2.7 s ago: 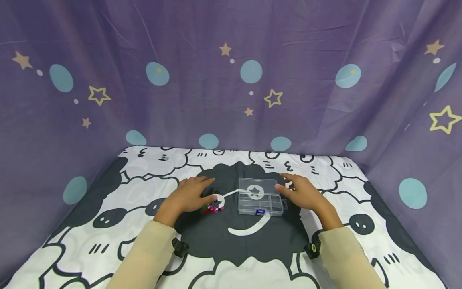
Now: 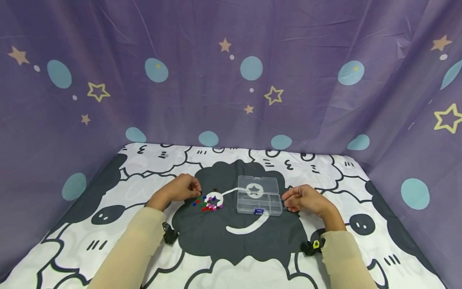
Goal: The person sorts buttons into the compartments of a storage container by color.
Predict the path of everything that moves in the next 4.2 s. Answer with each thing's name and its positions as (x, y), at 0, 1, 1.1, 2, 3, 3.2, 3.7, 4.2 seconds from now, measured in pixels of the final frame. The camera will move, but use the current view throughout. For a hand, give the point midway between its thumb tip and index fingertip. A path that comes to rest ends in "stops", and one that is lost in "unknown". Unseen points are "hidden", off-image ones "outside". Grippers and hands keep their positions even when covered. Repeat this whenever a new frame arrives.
small brown button: (200, 193) (198, 191) (198, 191) (208, 188) (222, 188) (225, 188) (231, 189) (239, 191)
left hand: (194, 194) (191, 190) (192, 189) (202, 187) (216, 186) (218, 186) (223, 188) (231, 189)

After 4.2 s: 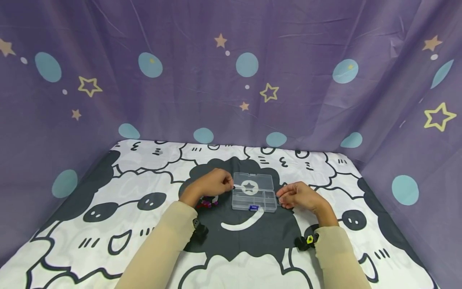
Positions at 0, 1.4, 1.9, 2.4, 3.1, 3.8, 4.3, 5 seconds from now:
left hand: (226, 187) (223, 186) (212, 182) (204, 184) (204, 186) (202, 187) (202, 184) (206, 181)

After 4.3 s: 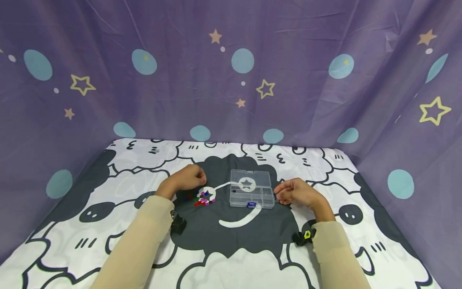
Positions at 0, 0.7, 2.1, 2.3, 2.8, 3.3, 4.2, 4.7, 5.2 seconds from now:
small brown button: (206, 183) (210, 179) (238, 186) (239, 188) (235, 189) stops
left hand: (199, 182) (203, 179) (231, 185) (233, 186) (228, 187) (218, 187) (205, 196) (203, 200) (203, 202)

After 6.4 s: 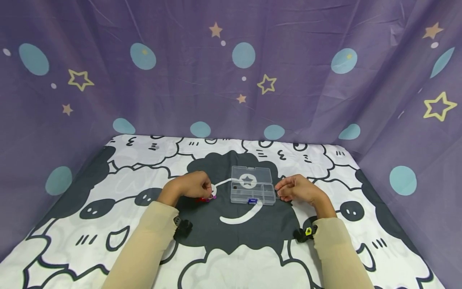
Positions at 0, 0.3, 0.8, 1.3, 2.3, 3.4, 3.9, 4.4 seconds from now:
small brown button: (211, 196) (212, 194) (215, 190) (221, 187) (235, 186) stops
left hand: (201, 196) (200, 194) (204, 191) (212, 187) (225, 186) (214, 186) (203, 189) (195, 192)

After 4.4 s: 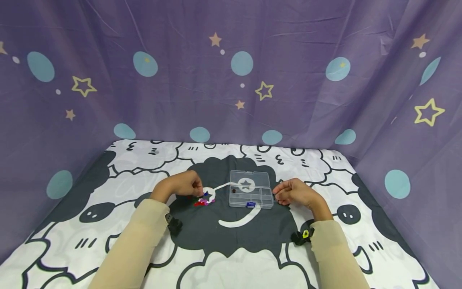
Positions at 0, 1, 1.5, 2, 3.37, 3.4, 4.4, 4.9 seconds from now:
small brown button: hidden (200, 195) (203, 194) (207, 190) (224, 186) (225, 186) (236, 188) (237, 189)
left hand: (194, 195) (194, 196) (197, 193) (200, 190) (218, 186) (218, 186) (228, 189) (230, 187)

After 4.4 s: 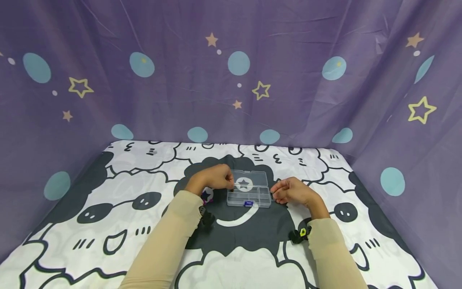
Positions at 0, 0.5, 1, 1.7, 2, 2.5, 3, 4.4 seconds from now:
left hand: (226, 188) (228, 187) (221, 186) (209, 186) (200, 187) (193, 189) (189, 191) (187, 194)

